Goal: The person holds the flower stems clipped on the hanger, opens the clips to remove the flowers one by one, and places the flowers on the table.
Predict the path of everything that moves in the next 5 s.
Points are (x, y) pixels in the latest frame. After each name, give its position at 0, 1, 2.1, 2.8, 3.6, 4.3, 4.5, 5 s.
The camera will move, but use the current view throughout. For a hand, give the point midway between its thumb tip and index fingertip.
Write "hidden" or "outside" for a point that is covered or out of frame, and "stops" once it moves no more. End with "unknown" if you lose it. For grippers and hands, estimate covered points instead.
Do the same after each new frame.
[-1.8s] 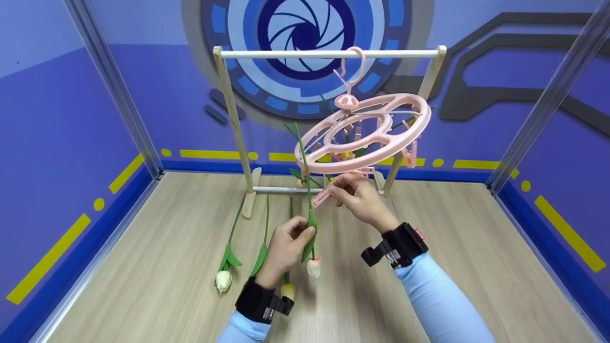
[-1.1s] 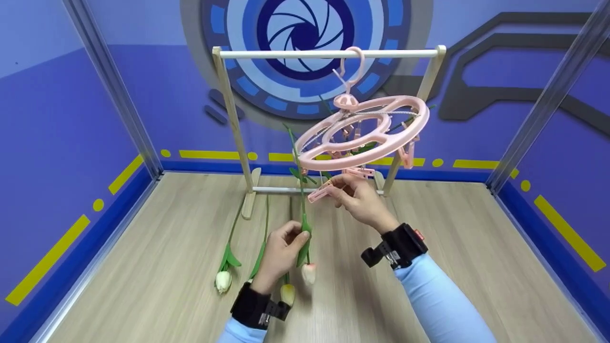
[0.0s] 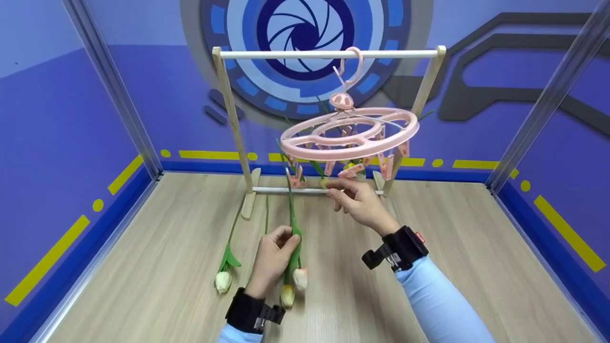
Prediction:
pale pink tulip: (295, 232) (298, 239) (305, 247) (320, 245) stops
left hand: (304, 238) (302, 244) (309, 251) (315, 259) (314, 263) (314, 267) (315, 267) (313, 261)
right hand: (331, 194) (349, 211) (361, 231) (364, 238) stops

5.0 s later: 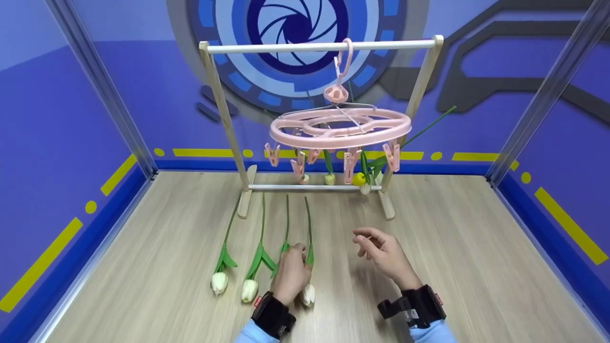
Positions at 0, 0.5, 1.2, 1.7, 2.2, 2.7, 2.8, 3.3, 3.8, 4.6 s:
pale pink tulip: (310, 256) (318, 297) stops
bright yellow tulip: (383, 160) (383, 160) (383, 160) (383, 160) (383, 160) (383, 160) (383, 160) (383, 160) (407, 164) (402, 183)
left hand: (310, 260) (310, 258) (324, 257) (340, 253) (370, 220) (380, 185) (379, 180) (386, 168) (389, 176) (377, 194)
right hand: (358, 238) (359, 238) (375, 235) (405, 215) (413, 184) (415, 164) (415, 162) (408, 157) (402, 162) (397, 172)

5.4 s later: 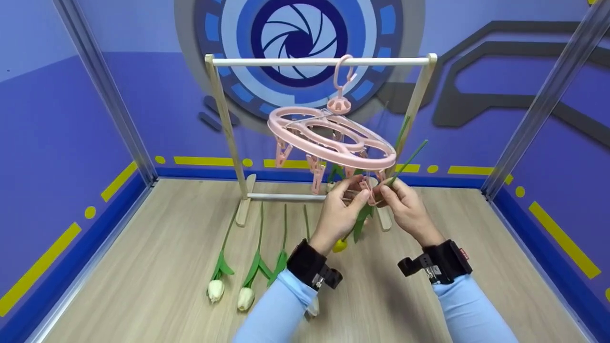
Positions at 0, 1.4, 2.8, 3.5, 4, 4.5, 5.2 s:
bright yellow tulip: (377, 198) (370, 205) (369, 211) stops
left hand: (369, 187) (359, 195) stops
right hand: (382, 192) (366, 218) (367, 225) stops

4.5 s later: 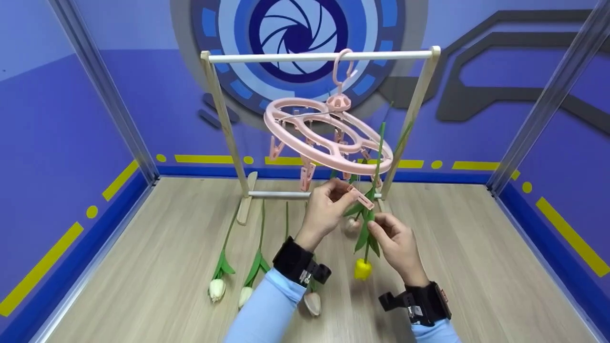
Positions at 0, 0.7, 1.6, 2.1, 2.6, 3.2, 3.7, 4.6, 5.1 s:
bright yellow tulip: (371, 213) (370, 214) (370, 215) (371, 214) (371, 215) (363, 217) (364, 218) (372, 228) (370, 236)
left hand: (359, 195) (358, 195) (357, 193) (356, 191) (354, 190) (341, 196) (332, 203) (313, 221) (310, 225)
right hand: (371, 225) (371, 225) (371, 226) (372, 226) (371, 226) (366, 232) (368, 233) (375, 241) (372, 248)

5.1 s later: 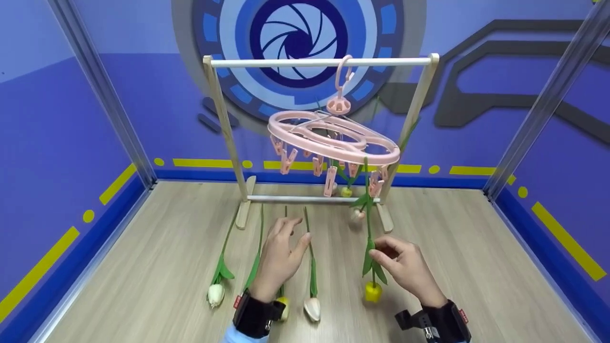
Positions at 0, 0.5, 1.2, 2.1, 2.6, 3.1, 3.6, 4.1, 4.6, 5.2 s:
bright yellow tulip: (370, 240) (364, 248) (356, 255) (349, 260) (345, 262) (335, 266) (333, 266) (334, 266) (335, 266) (337, 271)
left hand: (310, 229) (308, 234) (306, 234) (311, 242) stops
right hand: (372, 252) (368, 258) (363, 259) (356, 259) (352, 262) (344, 267) (341, 266) (343, 266) (346, 269) (361, 259)

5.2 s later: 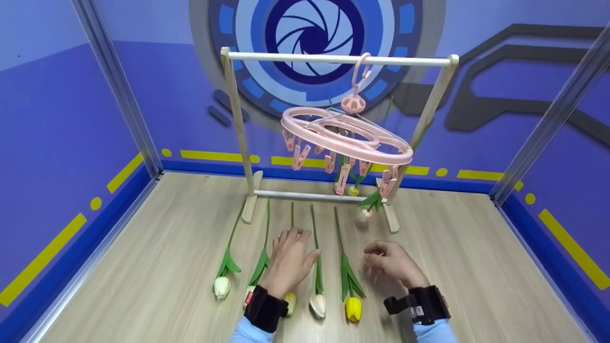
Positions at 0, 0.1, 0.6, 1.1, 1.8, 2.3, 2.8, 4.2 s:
pale pink tulip: (378, 195) (378, 195) (378, 195) (378, 195) (378, 195) (378, 195) (378, 195) (404, 207)
left hand: (318, 244) (320, 243) (334, 238) (363, 220) (384, 187) (391, 177) (392, 183) (355, 198)
right hand: (368, 258) (370, 257) (381, 247) (395, 224) (404, 200) (405, 192) (403, 193) (379, 202)

